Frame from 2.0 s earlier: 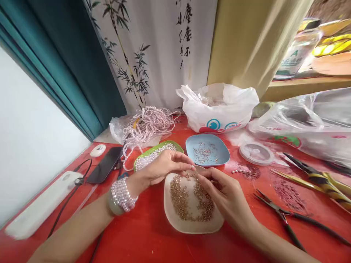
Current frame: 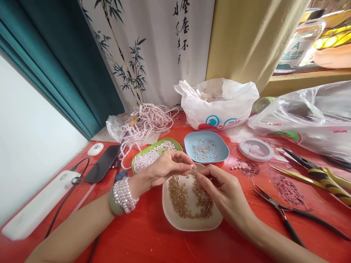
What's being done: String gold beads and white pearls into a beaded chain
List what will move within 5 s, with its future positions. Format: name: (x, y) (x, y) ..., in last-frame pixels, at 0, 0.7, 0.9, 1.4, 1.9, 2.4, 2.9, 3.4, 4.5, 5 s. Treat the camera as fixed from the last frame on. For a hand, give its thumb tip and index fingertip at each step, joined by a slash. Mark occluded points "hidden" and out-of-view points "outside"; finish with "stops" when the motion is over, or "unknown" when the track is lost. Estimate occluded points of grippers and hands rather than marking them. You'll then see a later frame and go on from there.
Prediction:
left hand: (194, 169)/(193, 165) (198, 170)/(197, 171) (198, 170)/(200, 171) (193, 164)/(196, 167) (183, 185)/(186, 189) (183, 185)/(184, 189) (195, 166)/(193, 164) (195, 164)/(193, 164) (173, 145)/(174, 143) (169, 150)/(171, 151)
right hand: (198, 174)/(201, 185) (195, 175)/(192, 175) (197, 174)/(192, 175) (200, 174)/(196, 179) (201, 173)/(198, 179) (199, 173)/(196, 179) (198, 177)/(199, 188) (199, 176)/(201, 187) (198, 173)/(200, 184) (196, 173)/(198, 183)

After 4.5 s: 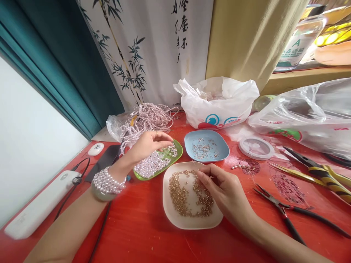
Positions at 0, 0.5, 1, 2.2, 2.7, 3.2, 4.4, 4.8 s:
left hand: (173, 144)/(174, 142) (169, 149)/(171, 150) (184, 156)/(184, 156) (192, 164)/(192, 161) (196, 168)/(193, 168) (193, 160)/(195, 164) (192, 167)/(190, 167) (193, 163)/(191, 160)
right hand: (199, 172)/(200, 183) (197, 172)/(198, 182) (197, 173)/(198, 185) (198, 175)/(199, 186) (196, 173)/(195, 182) (197, 173)/(194, 176) (199, 169)/(197, 175) (200, 171)/(200, 181)

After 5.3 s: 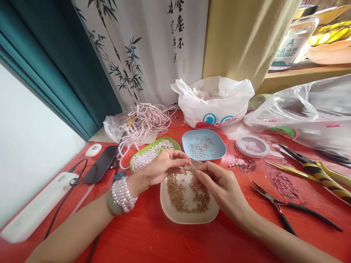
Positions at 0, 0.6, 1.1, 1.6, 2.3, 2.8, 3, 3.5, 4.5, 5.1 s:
left hand: (190, 162)/(189, 161) (181, 152)/(183, 145) (168, 152)/(172, 153) (172, 149)/(173, 150) (190, 163)/(188, 160) (190, 164)/(188, 159) (190, 164)/(187, 159) (193, 165)/(190, 164) (194, 166)/(189, 162) (199, 174)/(193, 169)

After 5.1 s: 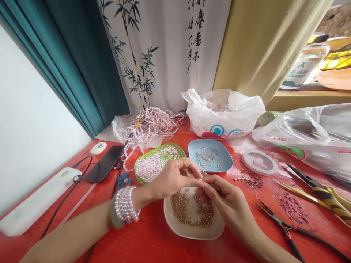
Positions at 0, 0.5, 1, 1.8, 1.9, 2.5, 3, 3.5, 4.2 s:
thin beading wire strung with pearls and gold beads: (239, 179) (245, 182) (206, 175) (245, 180) (244, 179) (239, 178) stops
left hand: (206, 186)/(201, 180) (202, 175)/(205, 175) (200, 181)/(202, 179) (198, 184)/(199, 186) (200, 178)/(198, 179) (201, 173)/(199, 175) (201, 174)/(198, 174) (201, 174)/(198, 174) (170, 152)/(173, 153)
right hand: (201, 182)/(198, 189) (205, 180)/(204, 190) (209, 174)/(207, 182) (209, 177)/(207, 186) (209, 182)/(209, 191) (206, 189)/(204, 197) (206, 188)/(205, 196) (204, 185)/(202, 194) (204, 181)/(201, 188)

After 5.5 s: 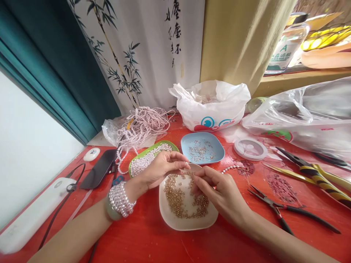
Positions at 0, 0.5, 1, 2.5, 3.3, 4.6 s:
left hand: (189, 163)/(188, 161) (190, 166)/(188, 164) (191, 169)/(191, 166) (168, 157)/(171, 157) (188, 164)/(187, 162) (189, 174)/(190, 175)
right hand: (194, 175)/(195, 187) (196, 175)/(197, 189) (198, 177)/(198, 189) (194, 173)/(192, 179) (198, 177)/(199, 187) (198, 173)/(200, 183)

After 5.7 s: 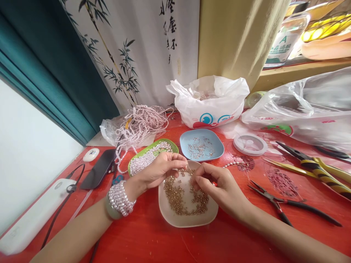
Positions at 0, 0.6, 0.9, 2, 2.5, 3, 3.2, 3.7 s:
left hand: (188, 164)/(187, 166) (188, 165)/(190, 162) (188, 164)/(188, 161) (193, 168)/(192, 170) (194, 179)/(195, 179) (195, 188)/(200, 182) (195, 189)/(195, 186) (194, 188)/(196, 184)
right hand: (199, 179)/(198, 186) (196, 175)/(198, 183) (198, 178)/(199, 186) (194, 173)/(189, 175) (201, 166)/(198, 174) (200, 164)/(199, 173) (200, 165)/(198, 174) (198, 166)/(196, 173)

